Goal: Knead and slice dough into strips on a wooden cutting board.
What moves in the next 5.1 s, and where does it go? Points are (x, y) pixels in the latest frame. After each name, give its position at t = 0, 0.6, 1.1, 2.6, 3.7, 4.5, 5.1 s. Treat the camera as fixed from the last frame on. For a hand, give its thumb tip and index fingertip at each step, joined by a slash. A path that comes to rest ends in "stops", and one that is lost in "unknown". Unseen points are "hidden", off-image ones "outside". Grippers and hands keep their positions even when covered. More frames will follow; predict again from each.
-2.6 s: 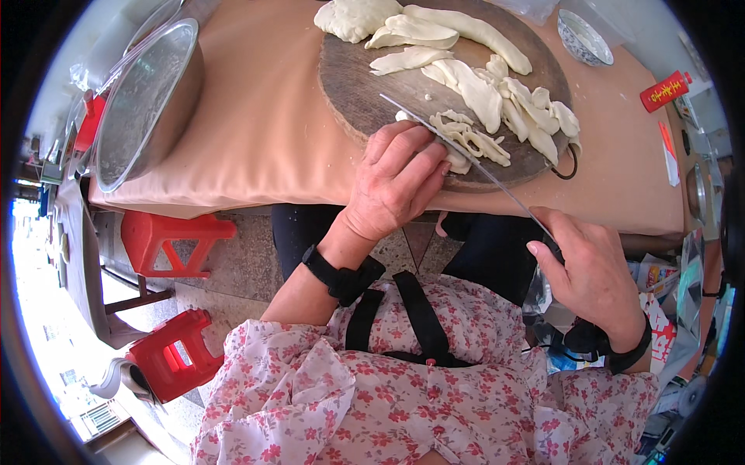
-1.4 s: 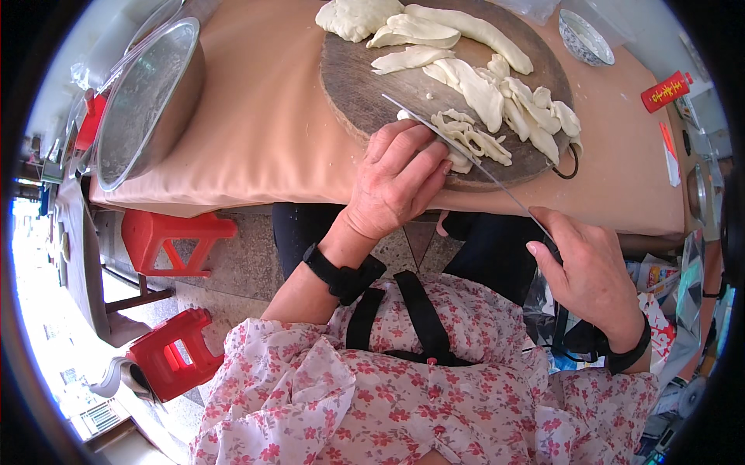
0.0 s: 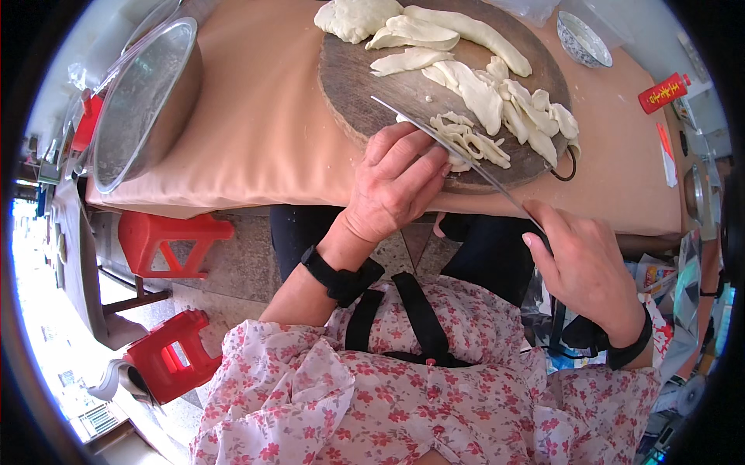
steel cleaver with black handle: (461, 155) (409, 115) (473, 138) (448, 124) (466, 147) (453, 135) (477, 151)
right hand: (534, 243)/(532, 214) (487, 189)/(493, 168) (537, 221)/(548, 209) (520, 200)/(537, 194) (533, 234)/(537, 212) (522, 210)/(538, 200) (542, 243)/(554, 228)

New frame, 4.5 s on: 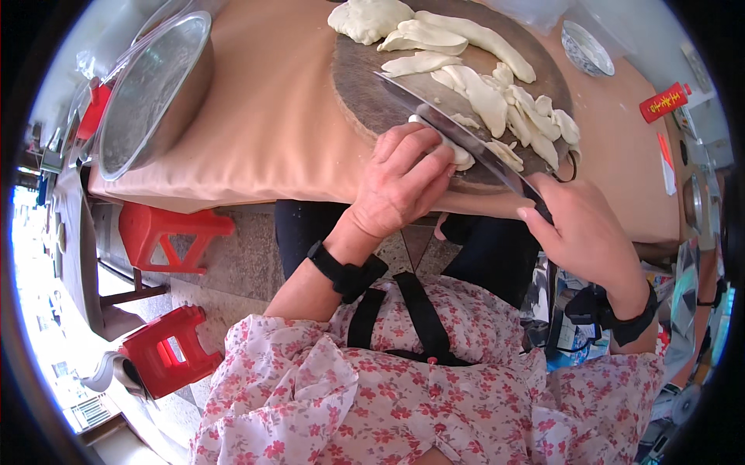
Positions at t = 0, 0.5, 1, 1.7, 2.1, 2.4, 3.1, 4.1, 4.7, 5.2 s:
steel cleaver with black handle: (461, 136) (484, 153) (485, 159) (469, 148) (442, 125) (421, 112) (457, 125) (482, 117) (493, 111) (492, 119)
right hand: (526, 210)/(541, 202) (544, 243)/(556, 229) (544, 247)/(550, 226) (533, 235)/(538, 213) (512, 201)/(522, 192) (494, 181)/(506, 174) (521, 194)/(537, 186) (534, 198)/(555, 197) (536, 199)/(539, 189) (535, 212)/(541, 199)

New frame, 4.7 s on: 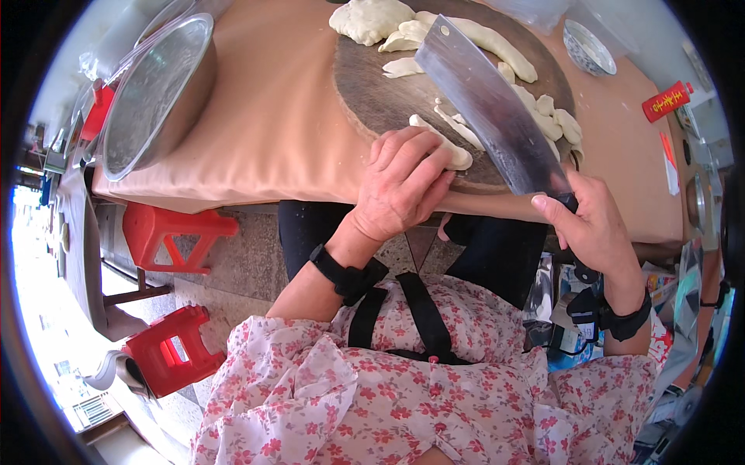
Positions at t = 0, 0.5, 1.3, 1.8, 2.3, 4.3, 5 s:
steel cleaver with black handle: (494, 112) (493, 119) (499, 121) stops
right hand: (538, 198)/(541, 189) (536, 211)/(542, 198) stops

